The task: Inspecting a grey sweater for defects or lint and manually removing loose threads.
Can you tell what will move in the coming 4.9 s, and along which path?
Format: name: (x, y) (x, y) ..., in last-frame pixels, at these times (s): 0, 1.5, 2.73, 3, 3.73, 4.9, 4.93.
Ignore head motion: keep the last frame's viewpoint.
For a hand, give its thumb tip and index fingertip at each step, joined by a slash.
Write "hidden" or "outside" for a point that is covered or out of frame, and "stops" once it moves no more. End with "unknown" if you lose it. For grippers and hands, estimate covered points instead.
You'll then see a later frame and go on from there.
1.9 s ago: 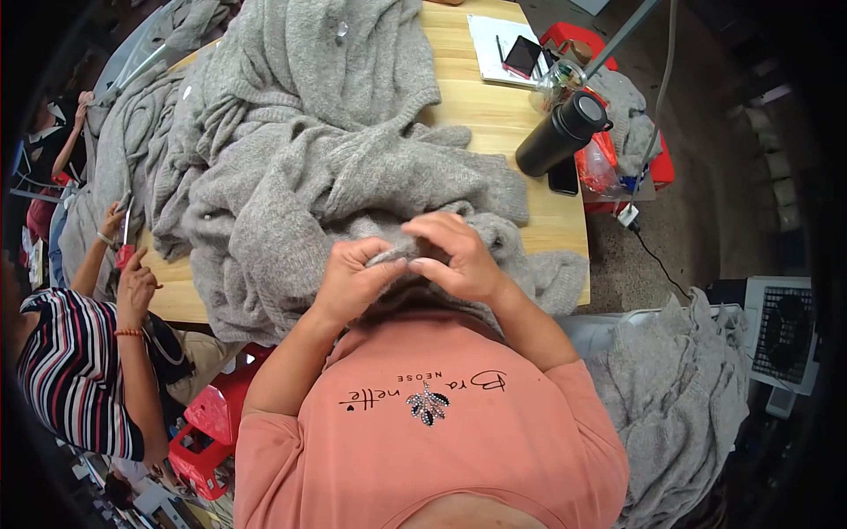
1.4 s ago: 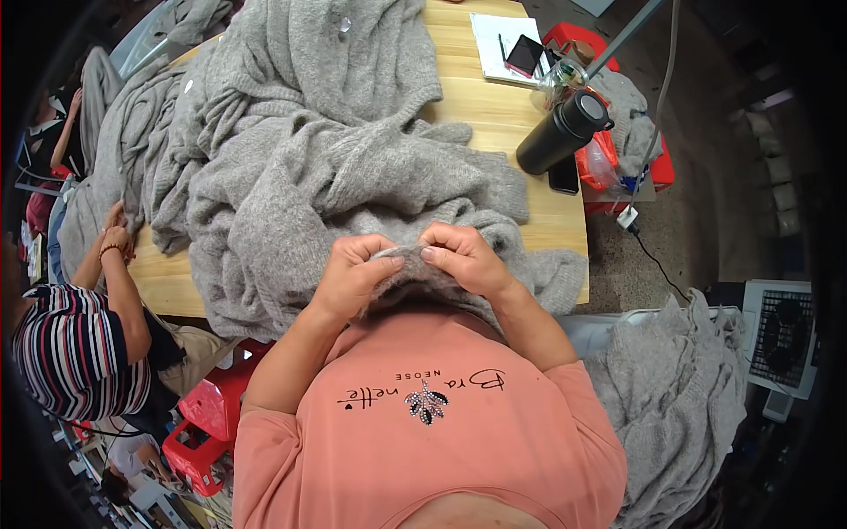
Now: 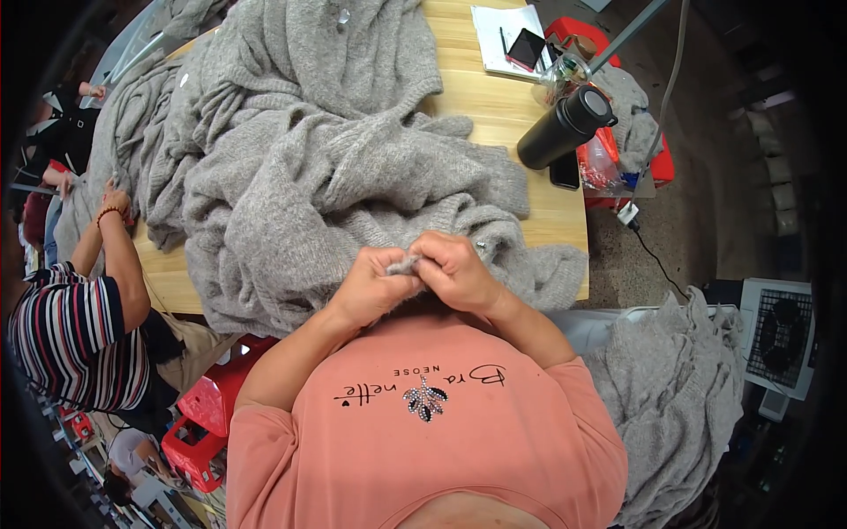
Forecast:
grey knit sweater: (450, 245) (433, 248) (447, 238) (446, 245) (444, 237) stops
left hand: (419, 282)/(421, 279) (344, 218)/(355, 212) (402, 259)/(408, 248) (400, 261)/(410, 248) (400, 256)/(406, 253) (393, 252)/(387, 252) (392, 252)/(386, 252)
right hand: (416, 263)/(419, 262) (490, 252)/(490, 229) (434, 263)/(421, 253) (433, 261)/(423, 247) (435, 263)/(432, 257) (425, 257)/(418, 247) (425, 259)/(418, 249)

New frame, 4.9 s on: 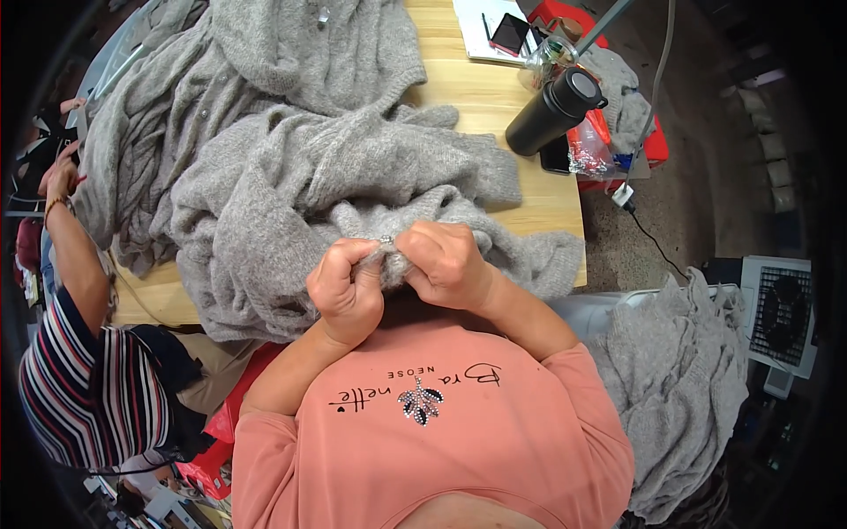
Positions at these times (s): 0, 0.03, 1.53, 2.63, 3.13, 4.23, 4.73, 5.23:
grey knit sweater: (437, 231) (437, 232) (423, 246) (438, 236) (417, 239) (416, 238) (415, 243) (422, 241)
left hand: (380, 251)/(374, 251) (379, 251)/(373, 252) (363, 244)/(372, 229) (402, 261)/(402, 262) (355, 231)/(356, 229) (319, 224)/(327, 219) (319, 232)/(324, 227) (356, 233)/(360, 229)
right hand: (414, 254)/(405, 244) (415, 255)/(406, 247) (467, 241)/(454, 215) (413, 254)/(410, 255) (441, 242)/(446, 213) (449, 228)/(455, 209) (442, 219)/(437, 197) (473, 238)/(462, 231)

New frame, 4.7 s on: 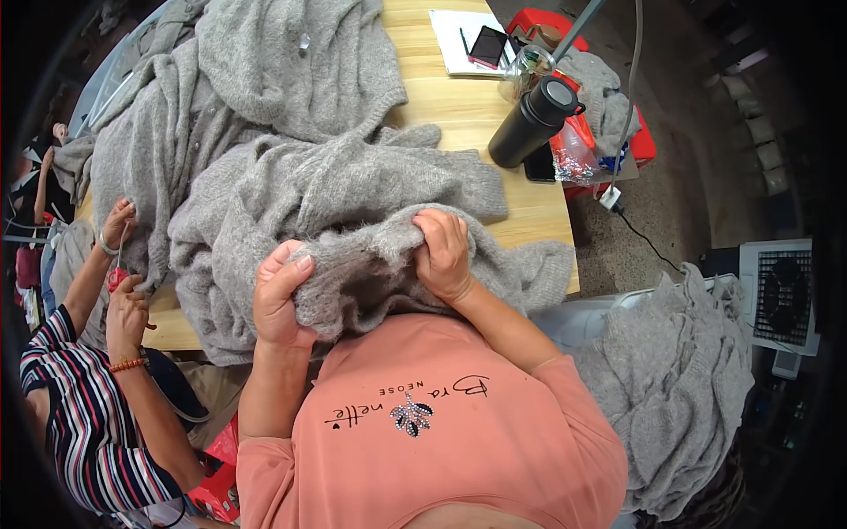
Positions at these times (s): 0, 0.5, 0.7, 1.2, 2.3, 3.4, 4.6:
grey knit sweater: (400, 264) (404, 263) (400, 264) (401, 262) (408, 250) (413, 255) (447, 251)
left hand: (306, 259)/(311, 254) (342, 259)/(345, 255) (331, 257)/(335, 254) unknown
right hand: (428, 239)/(420, 219) (454, 257)/(442, 252) (437, 248)/(431, 241) (428, 285)/(418, 265) (401, 280)/(392, 276) (413, 292)/(397, 284) (401, 277)/(393, 269)

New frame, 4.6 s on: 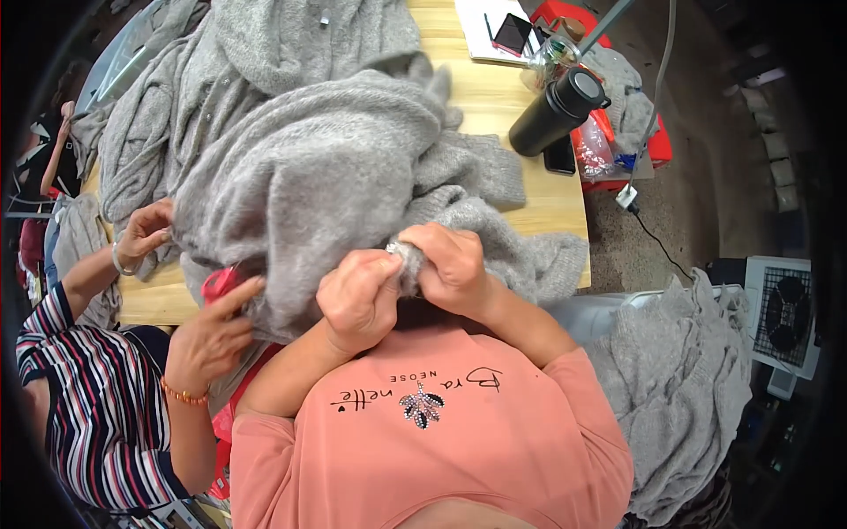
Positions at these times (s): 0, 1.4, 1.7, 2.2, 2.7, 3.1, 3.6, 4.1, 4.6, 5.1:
grey knit sweater: (470, 235) (442, 298) (469, 284) (482, 268) (485, 268) (472, 269) (470, 271) (465, 260) (473, 256) (486, 260)
left hand: (394, 264)/(397, 262) (219, 244)/(215, 222) (376, 264)/(367, 245) (459, 265)/(465, 273) (467, 284)/(465, 255) (451, 276)/(450, 273) (437, 265)/(439, 263) (391, 232)/(393, 227) (405, 238)/(407, 231) (463, 267)/(470, 264)
right hand: (420, 260)/(413, 250) (612, 291)/(613, 285) (530, 274)/(520, 264) (532, 256)/(519, 234) (479, 260)/(483, 259) (471, 274)/(469, 271) (496, 261)/(496, 238) (493, 264)/(493, 248) (536, 260)/(537, 242) (487, 283)/(494, 278)

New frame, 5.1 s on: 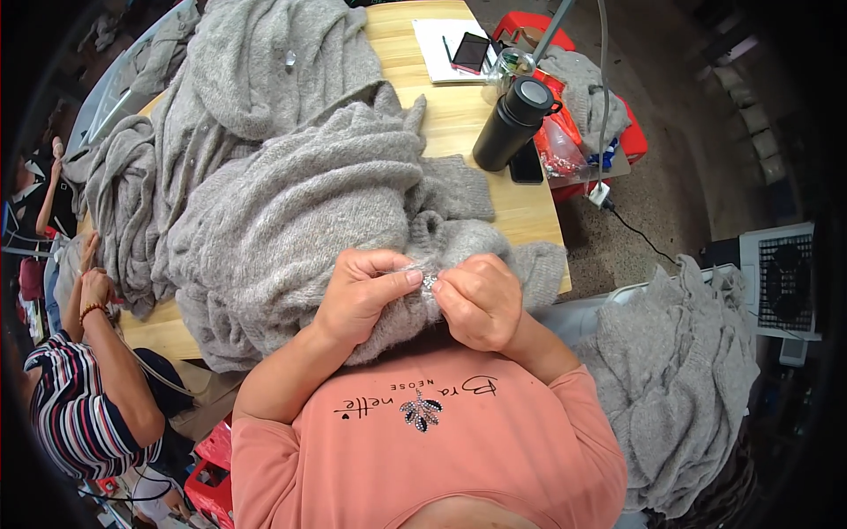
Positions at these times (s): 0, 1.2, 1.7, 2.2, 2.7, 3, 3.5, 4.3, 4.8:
grey knit sweater: (437, 271) (434, 280) (433, 275) (433, 270) (426, 282) (421, 299) (410, 303) (415, 290) (451, 276)
left hand: (417, 280)/(423, 277) (407, 303)/(413, 287) (394, 296)/(407, 289) (403, 286)/(402, 281) (401, 269)/(401, 266) (404, 277)/(404, 274) (408, 277)/(406, 276) (387, 269)/(388, 268) (371, 262)/(377, 257)
right hand: (441, 293)/(443, 287) (439, 296)/(434, 285) (441, 294)/(436, 282) (439, 281)/(432, 269) (451, 267)/(428, 247) (418, 277)/(415, 269) (412, 273)/(411, 273) (433, 279)/(421, 251) (451, 251)/(441, 237)

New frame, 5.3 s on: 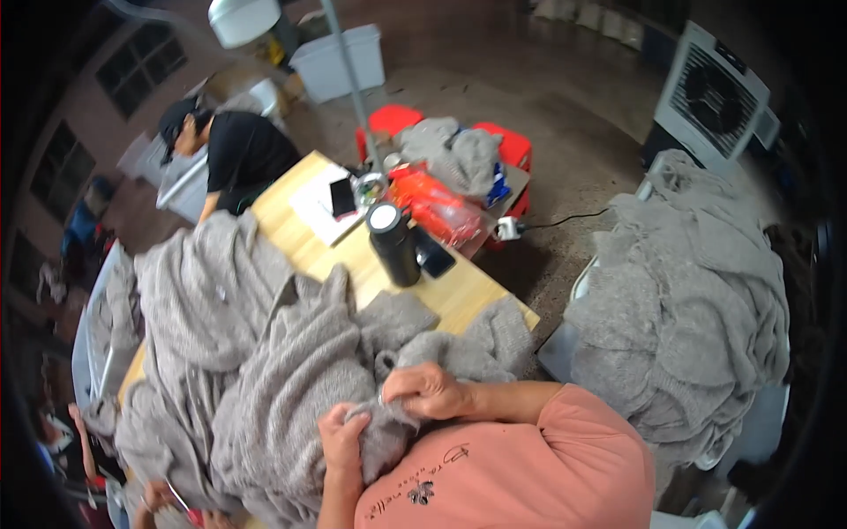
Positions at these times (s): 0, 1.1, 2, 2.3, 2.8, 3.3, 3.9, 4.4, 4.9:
grey knit sweater: (417, 390) (393, 396) (395, 394) (394, 392) (391, 392) (419, 395) (456, 409) (483, 425) (659, 119)
left hand: (362, 416)/(361, 411) (379, 404)/(384, 397) (374, 416)/(375, 408) (375, 418)/(372, 411) (372, 423)/(373, 417) (411, 393)/(403, 369) (441, 448)/(458, 409) (487, 433)/(484, 401) (747, 259)/(749, 233)
right hand: (406, 402)/(390, 399) (400, 402)/(390, 402) (401, 408)/(390, 402) (399, 404)/(391, 401) (395, 409)/(386, 405) (440, 408)/(438, 409) (475, 456)/(473, 407) (495, 464)/(486, 448) (613, 413)/(608, 406)

